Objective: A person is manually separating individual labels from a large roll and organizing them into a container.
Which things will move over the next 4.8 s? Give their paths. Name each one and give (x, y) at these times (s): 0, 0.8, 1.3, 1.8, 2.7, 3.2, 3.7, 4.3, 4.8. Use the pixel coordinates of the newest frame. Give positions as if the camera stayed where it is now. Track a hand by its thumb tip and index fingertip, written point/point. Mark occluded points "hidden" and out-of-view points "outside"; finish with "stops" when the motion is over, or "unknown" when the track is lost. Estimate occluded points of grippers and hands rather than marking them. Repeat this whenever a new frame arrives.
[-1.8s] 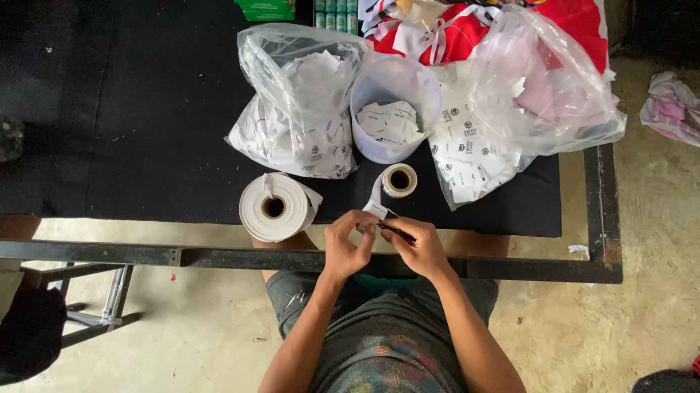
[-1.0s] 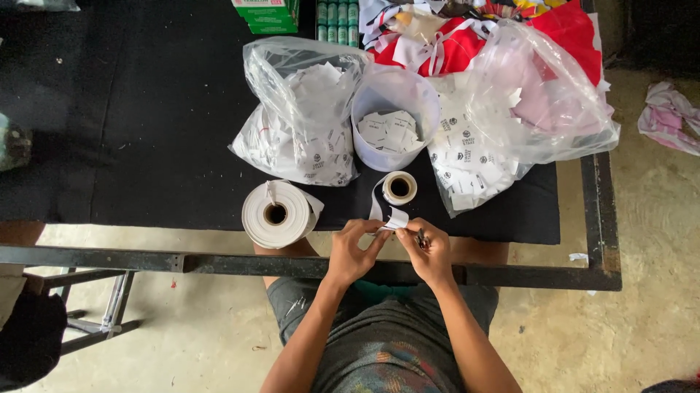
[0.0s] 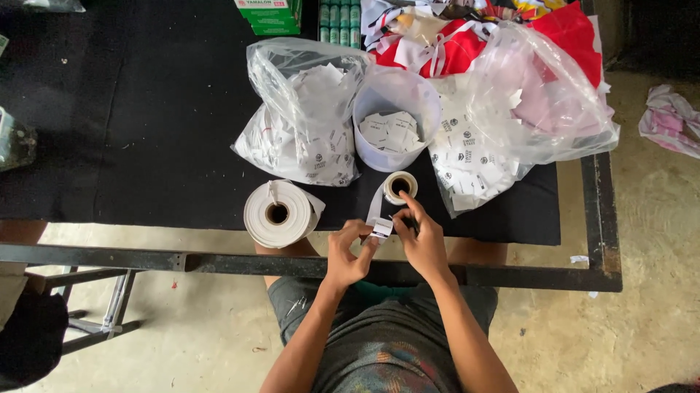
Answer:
small white label roll: (400, 188) (415, 201) (418, 184) (426, 186) stops
black thread snips: (411, 225) (422, 194) (413, 180) (434, 207) (408, 237) stops
left hand: (373, 236)/(377, 238) (387, 252)/(388, 258) (389, 232)/(389, 221) (392, 236)/(382, 213) (387, 232)/(391, 222) (389, 236)/(390, 224) (381, 234)/(390, 223) stops
right hand: (398, 218)/(402, 193) (408, 200)/(425, 210) (411, 185)/(415, 177) (422, 201)/(417, 198) (389, 237)/(396, 235) (388, 241)/(394, 237) (387, 238)/(387, 231) stops

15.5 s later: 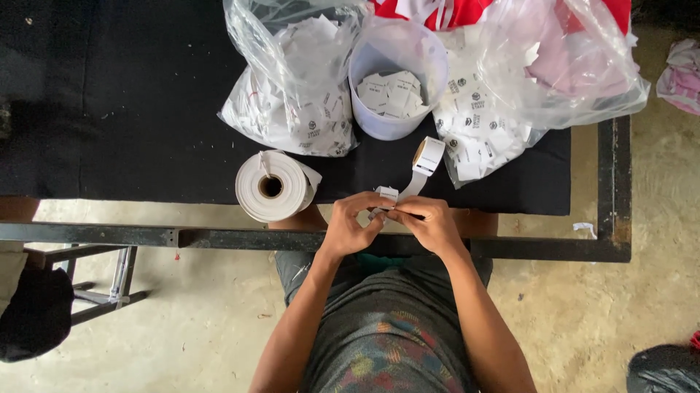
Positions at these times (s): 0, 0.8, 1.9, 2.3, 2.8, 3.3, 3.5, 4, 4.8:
left hand: (380, 212)/(395, 202) (369, 193)/(371, 200) (381, 206)/(388, 196) (382, 208)/(388, 197) (383, 210)/(389, 197) (385, 209)/(391, 198) (384, 209)/(392, 198) (385, 209)/(391, 197) (380, 204)/(380, 195)

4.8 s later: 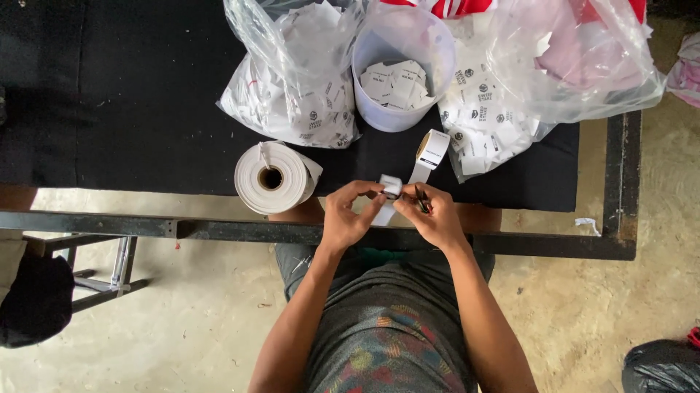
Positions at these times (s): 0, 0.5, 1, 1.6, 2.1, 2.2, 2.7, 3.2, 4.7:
single white printed label: hidden hidden hidden (394, 184) (385, 185) (384, 183) (373, 176) (376, 164) hidden
left hand: (382, 196)/(382, 187) (378, 192)/(380, 177) (393, 198)/(389, 195) (392, 197)/(389, 194) (385, 190)/(385, 191) (382, 187)/(383, 190) (368, 179)/(370, 184) (366, 161)/(373, 165) (381, 66)/(396, 65)

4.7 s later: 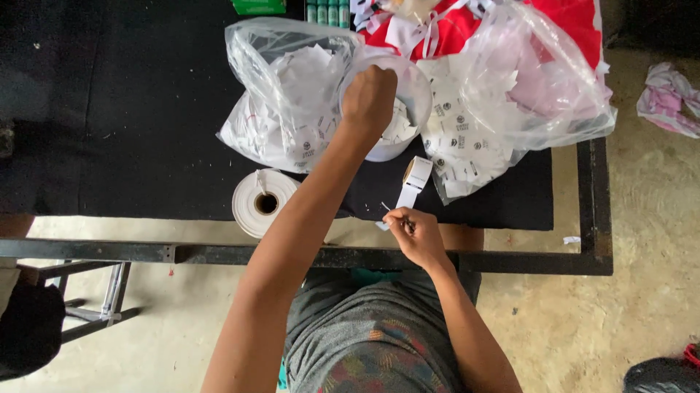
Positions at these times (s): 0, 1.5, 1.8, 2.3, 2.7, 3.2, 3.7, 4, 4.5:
black thread snips: (406, 223) (427, 215) (427, 215) (434, 208) (433, 203) stops
translucent plastic tub of labels: (389, 108) (381, 94) (380, 85) stops
left hand: (367, 101)/(381, 99) (367, 138)/(378, 135) (370, 121)/(377, 118) (377, 216)/(378, 216) (394, 240)/(380, 232) (383, 238)/(374, 244) (398, 260)/(376, 275) (379, 269)/(384, 280) (384, 290)/(399, 290)
right hand: (388, 219)/(385, 228) (410, 201)/(411, 193) (412, 202)/(412, 193) (413, 195)/(429, 182) (416, 192)/(418, 187) (419, 193)/(419, 187) (416, 195)/(418, 186) (408, 195)/(418, 185) (406, 195)/(415, 187)

